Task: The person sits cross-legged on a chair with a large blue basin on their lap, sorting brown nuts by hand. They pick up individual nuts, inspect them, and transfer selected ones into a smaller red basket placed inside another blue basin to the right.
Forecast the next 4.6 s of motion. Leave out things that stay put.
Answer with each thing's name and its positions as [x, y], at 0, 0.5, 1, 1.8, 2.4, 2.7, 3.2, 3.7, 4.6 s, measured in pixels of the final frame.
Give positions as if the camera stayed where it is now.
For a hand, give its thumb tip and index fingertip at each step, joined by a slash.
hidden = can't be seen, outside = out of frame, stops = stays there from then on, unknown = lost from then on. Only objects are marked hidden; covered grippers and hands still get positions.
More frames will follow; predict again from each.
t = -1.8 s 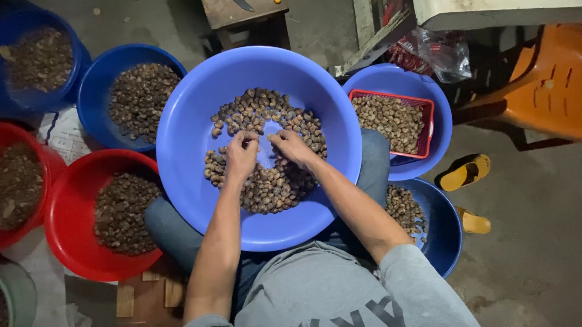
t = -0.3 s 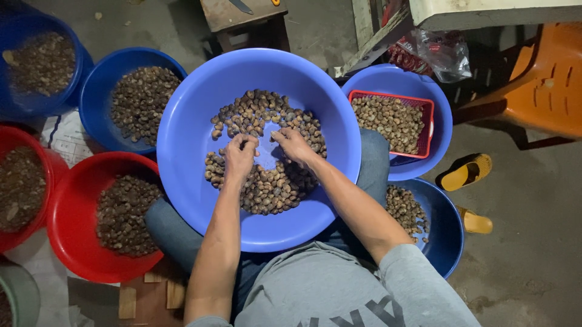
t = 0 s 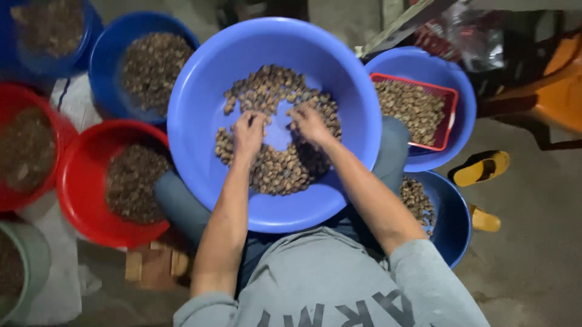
left hand: [260, 118]/[265, 120] [246, 123]/[255, 119] [252, 124]/[253, 120] [261, 130]/[257, 114] [267, 129]/[261, 129] [268, 131]/[264, 129] [270, 133]/[264, 131] [262, 119]/[260, 116] [267, 127]/[265, 126]
right hand: [293, 113]/[292, 116] [273, 100]/[276, 91] [267, 116]/[271, 107] [303, 117]/[307, 104] [299, 122]/[301, 113] [297, 120]/[301, 112] [287, 98]/[288, 107] [290, 104]/[288, 110] [282, 117]/[284, 117]

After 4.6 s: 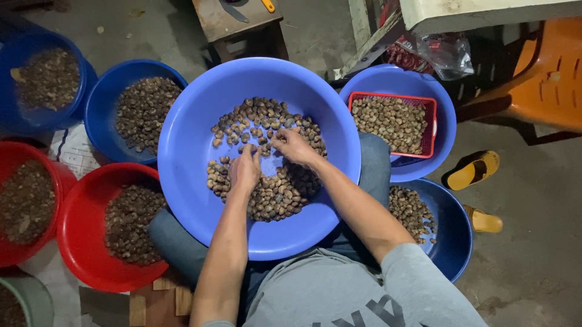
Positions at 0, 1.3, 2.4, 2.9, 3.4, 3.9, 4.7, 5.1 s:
left hand: [260, 154]/[258, 153] [254, 146]/[253, 148] [247, 147]/[251, 141] [246, 147]/[250, 143] [248, 148]/[252, 146] [255, 153]/[259, 150] [260, 163]/[252, 166] [258, 178]/[247, 176]

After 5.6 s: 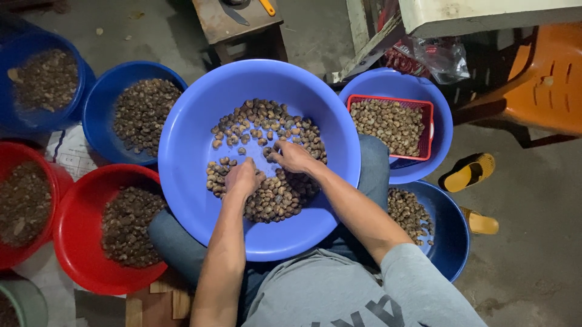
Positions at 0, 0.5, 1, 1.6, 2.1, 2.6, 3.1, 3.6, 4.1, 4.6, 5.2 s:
left hand: [261, 174]/[251, 173] [257, 171]/[250, 170] [255, 155]/[260, 156] [252, 155]/[257, 153] [252, 153]/[258, 151] [252, 153]/[256, 150] [253, 153]/[257, 151] [255, 153]/[259, 151] [254, 153]/[258, 152] [249, 150]/[253, 149] [240, 145]/[245, 140]
right hand: [274, 155]/[276, 155] [272, 156]/[275, 156] [272, 156]/[275, 157] [271, 157]/[274, 158] [272, 157]/[276, 158] [266, 166]/[269, 170] [269, 176]/[263, 167] [270, 175]/[258, 164] [270, 176]/[260, 166] [273, 177]/[261, 162] [258, 166]/[263, 171]

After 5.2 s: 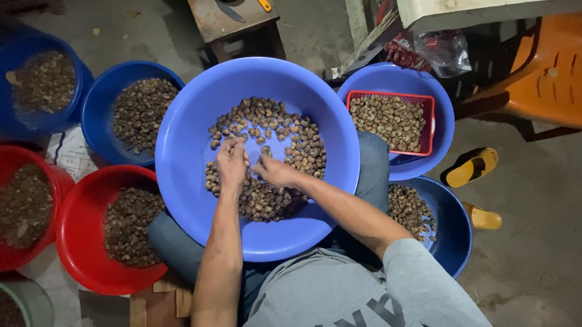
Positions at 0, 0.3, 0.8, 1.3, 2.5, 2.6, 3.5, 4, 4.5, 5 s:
handful of brown nuts: hidden [261, 176] [258, 169] [263, 165] [399, 178] [395, 194] hidden hidden hidden hidden
left hand: [238, 146]/[243, 141] [251, 144]/[256, 138] [230, 139]/[233, 133] [227, 142]/[230, 136] [233, 144]/[235, 139] stops
right hand: [256, 167]/[262, 172] [255, 153]/[253, 164] [251, 148]/[249, 158] [255, 143]/[257, 159] [408, 158]/[404, 168] [403, 178]/[399, 186] [382, 193]/[384, 201] [385, 195]/[384, 200] [388, 198]/[385, 201] [383, 200]/[377, 208]

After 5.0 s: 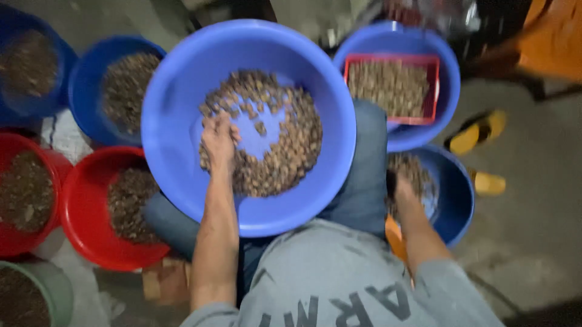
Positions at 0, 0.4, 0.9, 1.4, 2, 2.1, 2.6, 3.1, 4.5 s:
left hand: [224, 118]/[227, 118] [229, 125]/[231, 120] [251, 129]/[252, 123] [259, 137]/[258, 131] [255, 132]/[255, 130] [250, 126]/[255, 123] [259, 129]/[259, 129] [265, 136]/[260, 136] [270, 143]/[266, 141]
right hand: [388, 171]/[382, 179] [397, 150]/[398, 153] [407, 162]/[408, 169] [386, 95]/[388, 85] [292, 120]/[289, 114] [292, 122]/[287, 113] [282, 112]/[279, 114] [282, 128]/[291, 119] [289, 126]/[290, 119]

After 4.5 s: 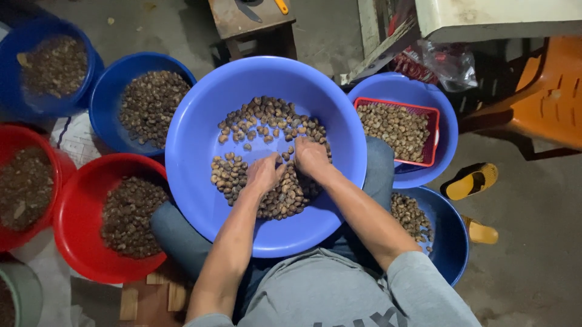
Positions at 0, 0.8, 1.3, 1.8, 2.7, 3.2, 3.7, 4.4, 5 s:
handful of brown nuts: hidden hidden [304, 136] hidden hidden hidden [255, 160] [267, 164] [298, 147]
left hand: [282, 166]/[277, 163] [286, 173]/[280, 166] [280, 159]/[285, 146] [276, 150]/[270, 149] [279, 173]/[273, 172] [278, 158]/[271, 163] [256, 143]/[262, 145] [261, 136]/[267, 140] [239, 154]/[239, 153]
right hand: [299, 152]/[301, 145] [294, 144]/[303, 127] [302, 120]/[298, 121] [293, 161]/[301, 155] [283, 147]/[293, 158] [294, 169]/[293, 158] [289, 176]/[288, 161] [268, 145]/[261, 153] [295, 122]/[290, 137]

